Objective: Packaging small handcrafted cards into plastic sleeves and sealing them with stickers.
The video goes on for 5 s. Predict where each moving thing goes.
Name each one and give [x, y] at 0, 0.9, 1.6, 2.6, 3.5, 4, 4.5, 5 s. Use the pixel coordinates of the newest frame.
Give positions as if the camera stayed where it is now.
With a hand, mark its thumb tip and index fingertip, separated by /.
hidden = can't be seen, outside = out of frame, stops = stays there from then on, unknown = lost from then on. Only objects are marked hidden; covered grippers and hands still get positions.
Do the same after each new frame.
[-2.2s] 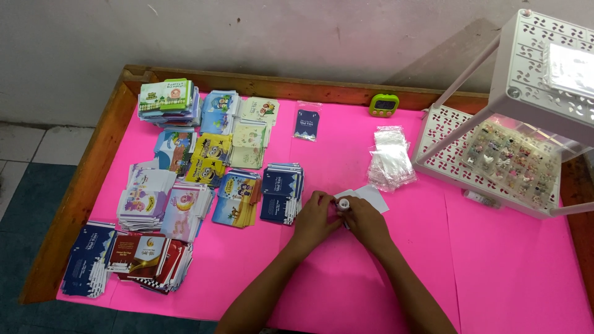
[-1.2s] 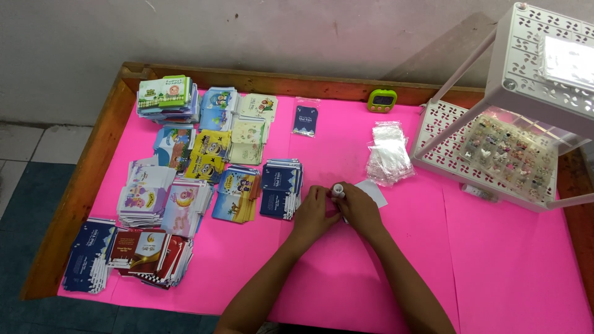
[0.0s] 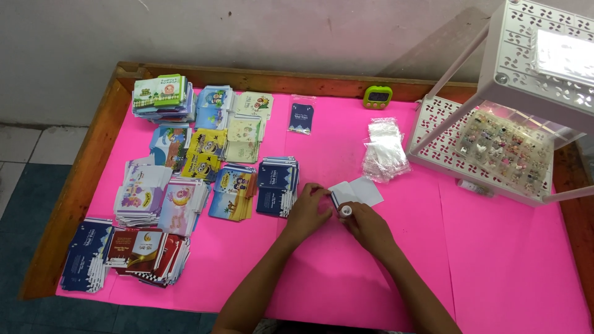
white glue stick: [346, 212] [340, 189] [335, 191] [348, 200] [356, 199] [353, 204] [339, 211] [356, 202]
navy blue card envelope: [355, 195] [355, 193] [356, 193] [352, 193] [344, 189] stops
left hand: [330, 209]/[329, 194] [327, 207]/[328, 194] [333, 209]/[325, 194] [342, 218]/[330, 197] [336, 214]/[329, 215] [332, 214]/[330, 211] stops
right hand: [345, 219]/[342, 213] [337, 201]/[337, 192] [335, 198]/[332, 190] [342, 213]/[346, 206] [346, 211]/[350, 205] [349, 215]/[349, 201] [337, 219]/[337, 209] [354, 213]/[354, 203]

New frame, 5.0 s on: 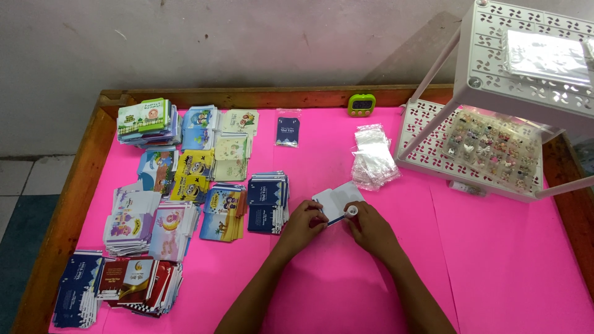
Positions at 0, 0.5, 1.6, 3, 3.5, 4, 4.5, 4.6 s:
white glue stick: [351, 212] [334, 222] [338, 221] [335, 223] [350, 212] [334, 219] [319, 198] [318, 195]
left hand: [325, 226]/[327, 223] [324, 227]/[327, 221] [324, 228]/[326, 223] [323, 227]/[325, 220] [322, 227]/[323, 217] [322, 226]/[315, 212] [322, 226]/[311, 206] [323, 226]/[310, 204]
right hand: [349, 223]/[348, 212] [333, 231]/[330, 220] [336, 231]/[334, 220] [335, 232]/[332, 223] [348, 223]/[348, 212] [333, 230]/[331, 219] [320, 207]/[316, 198] [318, 204]/[315, 194]

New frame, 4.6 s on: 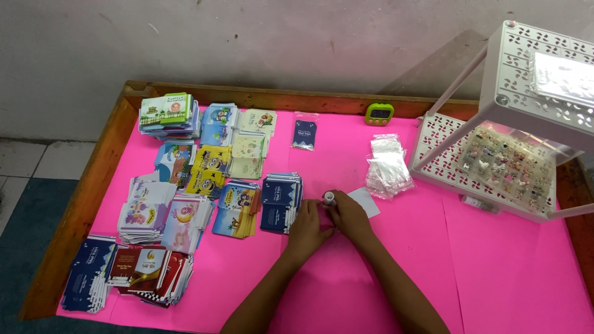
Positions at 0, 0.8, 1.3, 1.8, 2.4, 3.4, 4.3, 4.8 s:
white glue stick: [329, 198] [394, 202] [388, 202] [367, 210] [363, 209] [367, 208] [361, 205] [362, 207]
navy blue card envelope: [355, 204] [351, 206] [344, 207] [338, 210] stops
left hand: [332, 229]/[321, 206] [334, 229]/[339, 222] [335, 232]/[339, 227] [333, 225]/[335, 220] [332, 218]/[330, 210] [332, 217]/[329, 209] [331, 217]/[329, 209] [332, 220]/[340, 213]
right hand: [329, 207]/[326, 197] [380, 208]/[383, 209] [376, 208]/[374, 209] [358, 220]/[355, 217] [354, 219]/[354, 217] [361, 218]/[365, 214] [350, 216]/[355, 211] [357, 219]/[360, 218]

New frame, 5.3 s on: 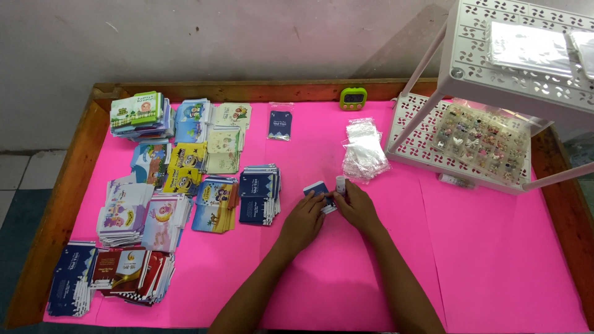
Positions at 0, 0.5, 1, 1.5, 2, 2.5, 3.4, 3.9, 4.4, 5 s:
white glue stick: [341, 186] [335, 182] [342, 193] [340, 207] [348, 204] [346, 204] [351, 200] [353, 199] [387, 186] [417, 177]
left hand: [323, 213]/[325, 202] [323, 213]/[325, 202] [322, 214]/[325, 202] [321, 216]/[325, 203] [322, 216]/[325, 203] [328, 218]/[324, 202] [311, 202]/[309, 196] [317, 205]/[319, 208] [316, 205]/[314, 207] [315, 205]/[310, 197]
right hand: [333, 196]/[339, 196] [327, 189]/[332, 189] [335, 203]/[343, 200] [335, 216]/[346, 216] [342, 213]/[348, 208] [341, 213]/[338, 204] [340, 208]/[333, 207] [346, 210]/[337, 201] [375, 188]/[378, 178] [403, 183]/[417, 173]

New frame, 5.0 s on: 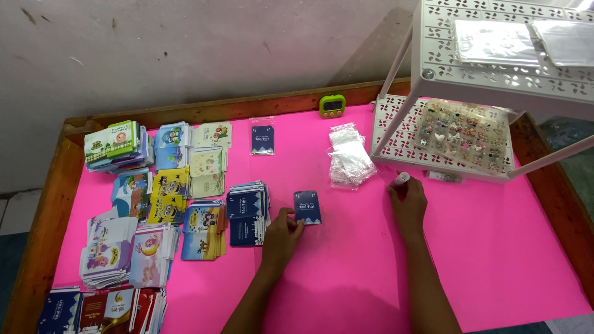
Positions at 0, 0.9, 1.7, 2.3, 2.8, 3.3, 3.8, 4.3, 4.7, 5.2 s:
navy blue card envelope: [307, 208] [314, 200] [314, 200] [314, 200] [314, 200] [308, 202] [307, 205] [306, 203] [321, 194] [337, 191]
clear plastic sleeve: hidden hidden [354, 173] [341, 175] [309, 205] [303, 214] [299, 216] [302, 216] [296, 218] [305, 209]
left hand: [301, 221]/[295, 213] [341, 193]/[337, 184] [351, 180]/[351, 172] [345, 172]/[333, 166] [307, 205]/[302, 207] [311, 216]/[306, 217] [306, 214]/[303, 215] [306, 215]/[303, 216] [291, 214]/[288, 214] [299, 211]/[285, 210]
right hand: [387, 188]/[400, 177] [385, 183]/[404, 169] [386, 181]/[407, 166] [387, 181]/[410, 167] [386, 191]/[399, 180] [315, 215]/[320, 197] [305, 217]/[320, 193] [315, 217]/[315, 190] [326, 205]/[327, 190] [339, 196]/[340, 190]

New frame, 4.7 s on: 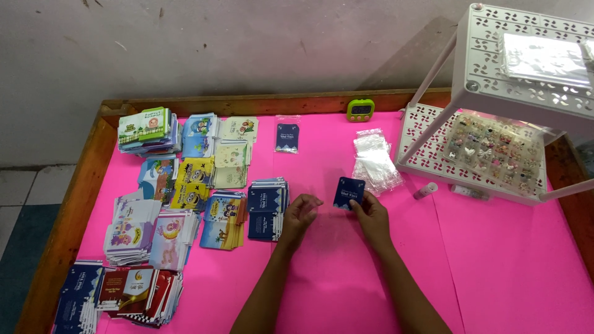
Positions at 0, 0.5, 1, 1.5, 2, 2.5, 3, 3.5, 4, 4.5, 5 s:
navy blue card envelope: [349, 193] [368, 191] [367, 196] [352, 203] [345, 201] [339, 208] [339, 213] [333, 218] [329, 220] [328, 223] [316, 228]
clear plastic sleeve: [322, 214] [331, 207] [332, 209] [331, 224] [331, 232] [332, 228] [330, 232] [325, 236] [324, 235] [327, 228] [316, 226]
left hand: [318, 210]/[314, 209] [326, 207]/[311, 206] [332, 213]/[321, 199] [337, 219]/[333, 208] [338, 216]/[337, 213] [335, 215]/[333, 210] [338, 220]/[337, 212] [334, 215]/[331, 206] [324, 205]/[328, 204] stops
right hand: [351, 204]/[354, 190] [368, 197]/[369, 191] [366, 201]/[368, 195] [356, 206]/[354, 203] [345, 209]/[347, 205] [349, 210]/[349, 207] [349, 207]/[345, 199] [341, 211]/[337, 204] [339, 213]/[337, 204] [333, 216]/[330, 207] [331, 219]/[328, 211]

